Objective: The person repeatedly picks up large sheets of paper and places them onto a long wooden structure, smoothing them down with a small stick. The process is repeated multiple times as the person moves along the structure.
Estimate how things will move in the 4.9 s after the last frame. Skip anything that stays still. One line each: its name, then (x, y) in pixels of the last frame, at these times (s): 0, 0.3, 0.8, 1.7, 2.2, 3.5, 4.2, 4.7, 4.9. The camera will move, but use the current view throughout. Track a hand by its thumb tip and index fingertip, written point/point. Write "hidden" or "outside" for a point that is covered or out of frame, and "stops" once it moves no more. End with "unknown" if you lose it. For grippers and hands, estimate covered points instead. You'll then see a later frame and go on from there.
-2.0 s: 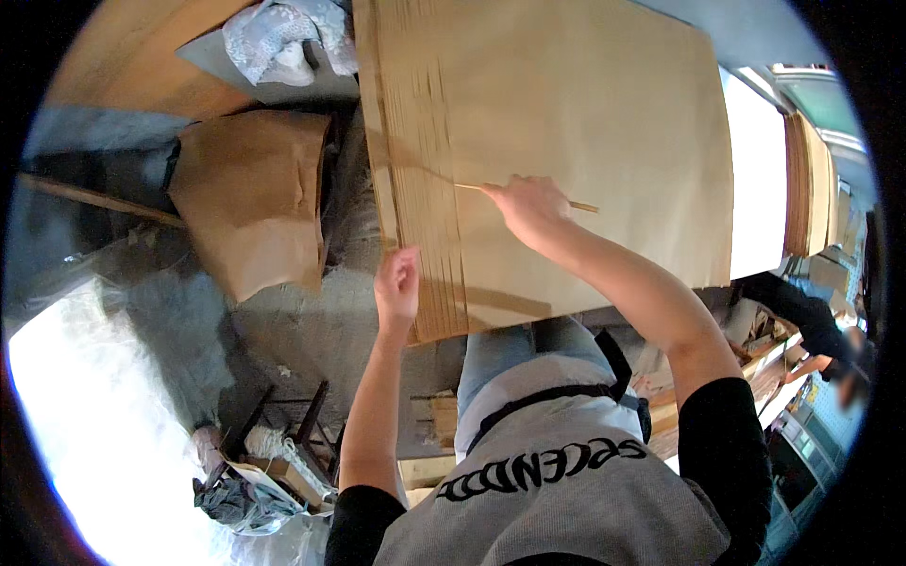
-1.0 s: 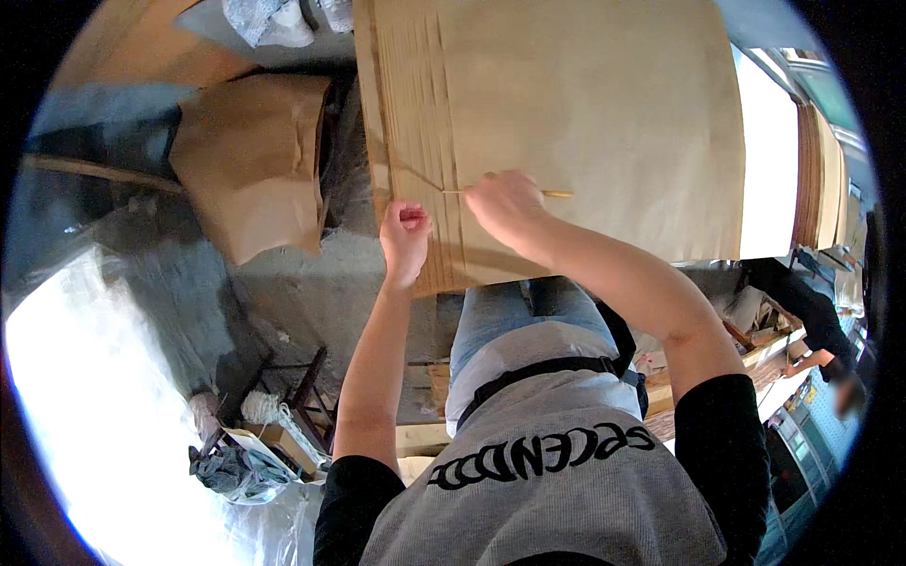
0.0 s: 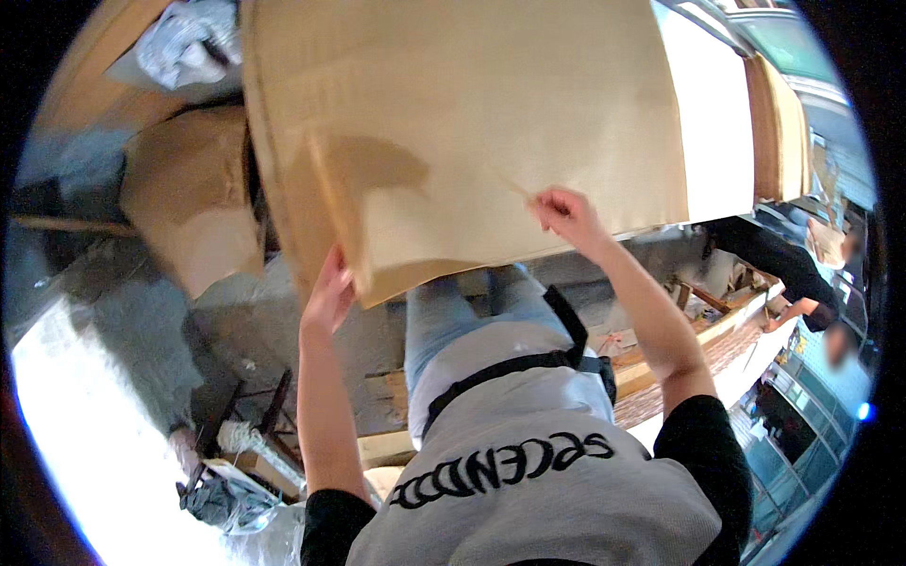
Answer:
thin wooden stick: (535, 202) (554, 272) (631, 227) (630, 238) (632, 265) (687, 192) (421, 270) (623, 259) (659, 243)
bunch of brown paper sheets: (488, 120) (506, 125) (548, 114) (496, 90) (509, 95) (487, 95) (346, 214) (402, 310) (414, 311)
large white paper sheet: (712, 120) (712, 120) (712, 120) (712, 120) (712, 120) (728, 148) (538, 119) (528, 115) (515, 113)
left hand: (354, 270)/(356, 239) (469, 261)/(472, 251) (438, 241)/(444, 242) (440, 239)/(448, 246) (433, 242)/(444, 256) (436, 260)/(447, 268) (460, 269)/(474, 271) (455, 281)/(462, 283) (434, 291)/(440, 292)
right hand: (536, 214)/(533, 213) (546, 293)/(543, 293) (623, 214)/(618, 231) (627, 217)/(625, 226) (622, 240)/(616, 243) (685, 178)/(681, 176) (424, 283)/(421, 270) (610, 234)/(599, 235) (657, 218)/(650, 220)

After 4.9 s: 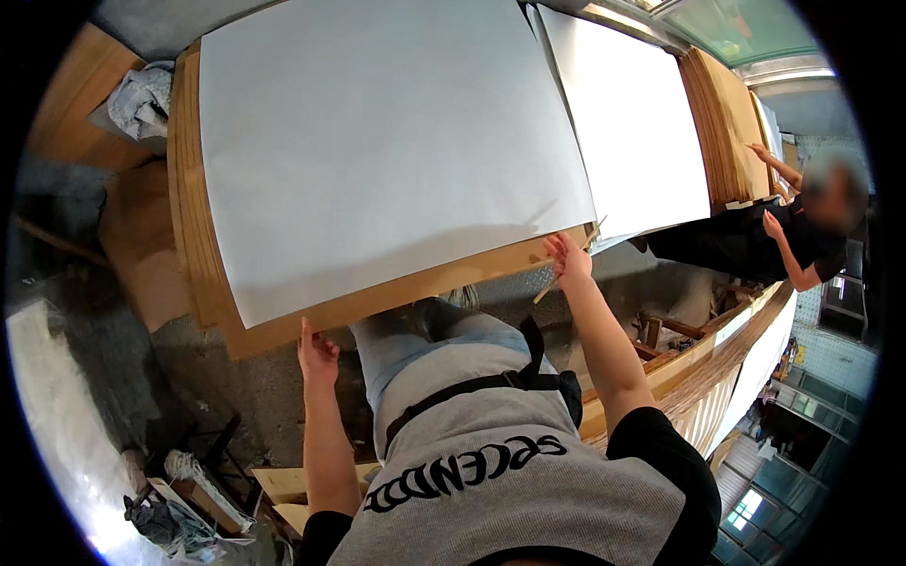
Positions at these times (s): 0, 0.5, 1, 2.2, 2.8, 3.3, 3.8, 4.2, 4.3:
thin wooden stick: (569, 260) (578, 246) (591, 252) (552, 274) (537, 264) (693, 514) outside outside outside
bunch of brown paper sheets: (276, 335) (226, 261) (226, 252) (207, 272) outside (689, 213) (719, 561) (720, 510) (676, 526)
large white paper sheet: (396, 149) (357, 155) (363, 177) (397, 177) (433, 132) (815, 371) (659, 560) outside outside
left hand: (304, 321)/(315, 324) (275, 319)/(287, 324) (270, 330)/(282, 331) (271, 328)/(284, 327) (208, 198)/(220, 195) unknown
right hand: (562, 232)/(555, 236) (568, 223)/(570, 226) (580, 236)/(580, 237) (547, 256)/(544, 264) (531, 254)/(517, 268) (706, 504)/(701, 501) unknown

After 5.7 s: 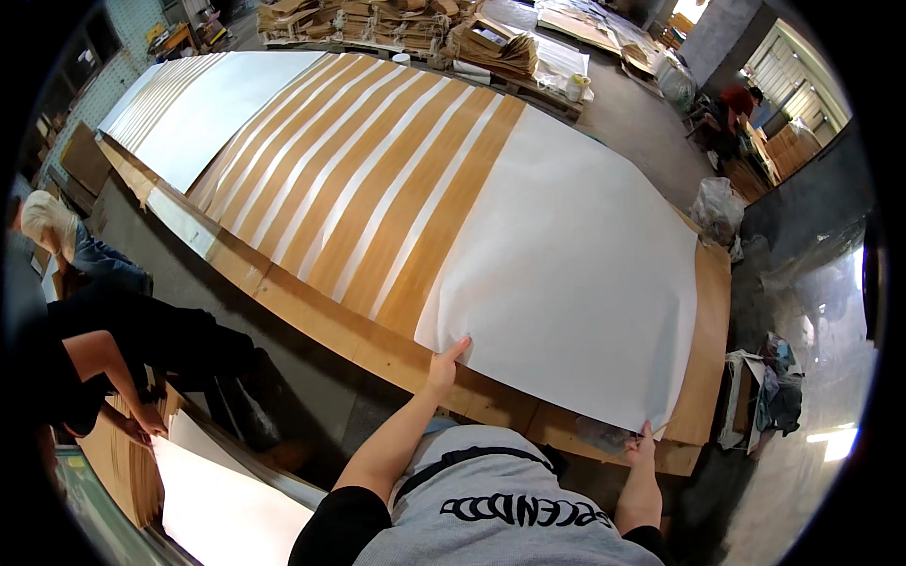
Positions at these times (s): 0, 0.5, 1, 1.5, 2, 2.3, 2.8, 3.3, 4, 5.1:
thin wooden stick: (637, 439) (646, 436) (643, 438) (635, 440) (627, 442) (636, 452) (611, 444) (567, 449) outside outside
bunch of brown paper sheets: (456, 205) (453, 215) (451, 219) (429, 220) (425, 195) (420, 192) (420, 192) (420, 192) hidden hidden
large white paper sheet: (573, 262) (570, 273) (566, 274) (571, 293) (597, 304) (611, 296) (611, 296) (611, 296) hidden hidden
left hand: (465, 341)/(463, 331) (416, 330)/(417, 341) (409, 328)/(412, 339) (477, 363)/(479, 352) (482, 375)/(494, 364) (476, 374)/(488, 363) (502, 397)/(507, 387) (518, 555)/(515, 552) (622, 561)/(618, 561) (642, 484)/(639, 479)
right hand: (650, 421)/(641, 425) (656, 419)/(646, 421) (654, 417)/(645, 419) (646, 422)/(640, 424) (640, 423)/(631, 426) (642, 431)/(628, 438) (613, 449)/(609, 447) (568, 457)/(572, 447) outside outside

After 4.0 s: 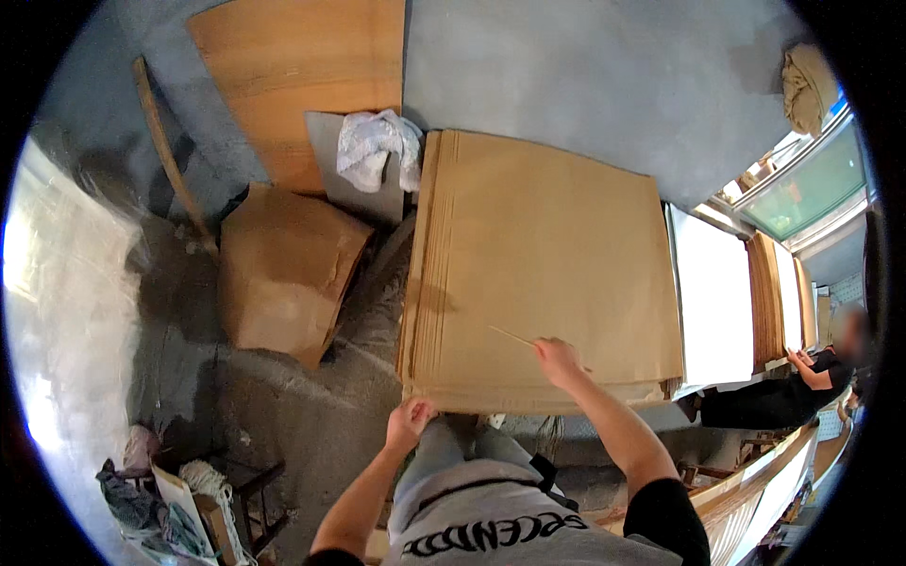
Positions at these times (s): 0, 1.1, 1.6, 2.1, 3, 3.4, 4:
thin wooden stick: (541, 348) (482, 226) (465, 227) (485, 235) (505, 231) (508, 270) (613, 345)
bunch of brown paper sheets: (552, 262) (550, 270) (555, 265) (555, 271) (566, 279) (558, 282) (561, 309)
left hand: (429, 409)/(429, 405) (414, 498)/(417, 500) (411, 487)/(418, 491) (407, 465)/(410, 465) (446, 382)/(452, 371) (444, 346)/(445, 340) (456, 351)/(453, 342)
right hand: (538, 348)/(538, 344) (484, 233)/(485, 236) (469, 232)/(469, 234) (491, 239)/(491, 242) (506, 235)/(497, 233) (511, 269)/(499, 264) (609, 349)/(605, 346)

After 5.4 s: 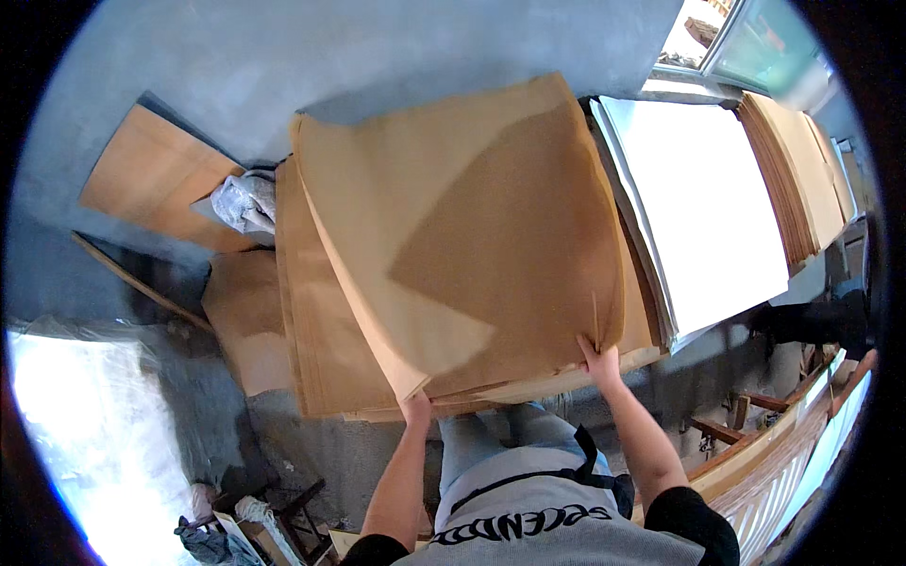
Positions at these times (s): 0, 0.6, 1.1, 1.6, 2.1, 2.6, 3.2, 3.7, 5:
thin wooden stick: (596, 340) (675, 370) (682, 344) (694, 339) (687, 336) (719, 324) (405, 351) (371, 405) (653, 336)
bunch of brown paper sheets: (467, 233) (491, 259) (480, 259) (483, 262) (483, 267) (482, 262) (375, 259) (347, 365) (384, 415)
large white paper sheet: (694, 205) (694, 205) (694, 205) (694, 205) (700, 226) (711, 200) (523, 291) (426, 260) (473, 268)
left hand: (414, 374)/(414, 374) (400, 389)/(409, 393) (388, 397)/(395, 398) (393, 396)/(400, 400) (393, 397)/(399, 400) (405, 399)/(411, 401) (436, 398)/(437, 393) (453, 409)/(453, 401) (393, 428)/(402, 430)
right hand: (584, 342)/(584, 344) (673, 348)/(667, 355) (674, 337)/(677, 340) (684, 335)/(686, 336) (678, 333)/(679, 336) (726, 300)/(721, 304) (419, 366)/(423, 361) (377, 410)/(386, 408) (636, 326)/(639, 335)

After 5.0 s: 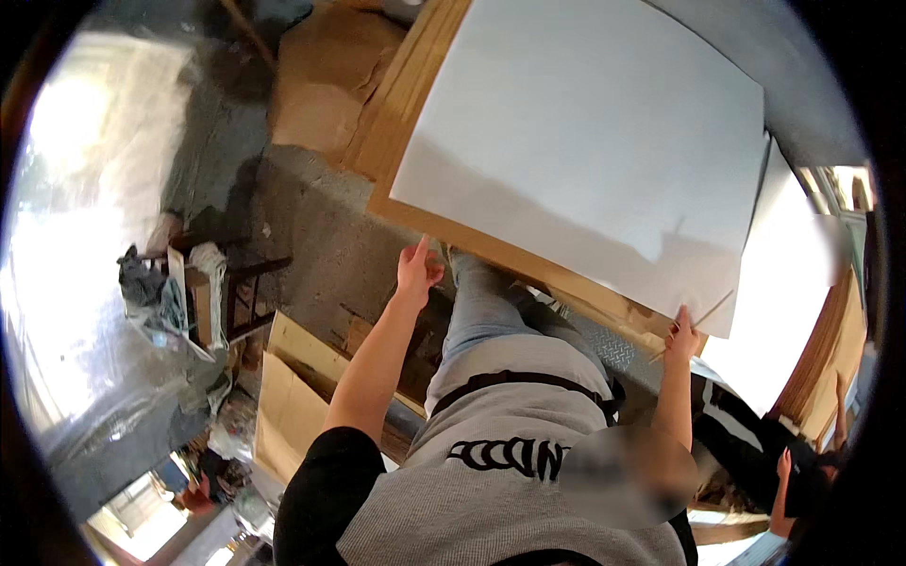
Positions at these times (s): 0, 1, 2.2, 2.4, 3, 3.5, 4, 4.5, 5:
thin wooden stick: (692, 327) (685, 348) (654, 337) (659, 332) (645, 508) outside outside (349, 466) (371, 412)
bunch of brown paper sheets: (425, 219) (417, 136) (447, 92) (438, 123) (723, 382) hidden outside outside (526, 552)
large white paper sheet: (587, 149) (583, 176) (672, 190) (688, 179) (717, 392) (613, 517) outside outside (464, 562)
left hand: (424, 238)/(427, 247) (421, 223)/(425, 225) (428, 211)/(437, 222) (420, 188)/(426, 198) unknown
right hand: (687, 306)/(682, 316) (686, 333)/(681, 338) (650, 326)/(641, 332) (656, 315)/(641, 324) (658, 493)/(652, 475) outside outside (342, 477)/(351, 473) (364, 425)/(373, 422)

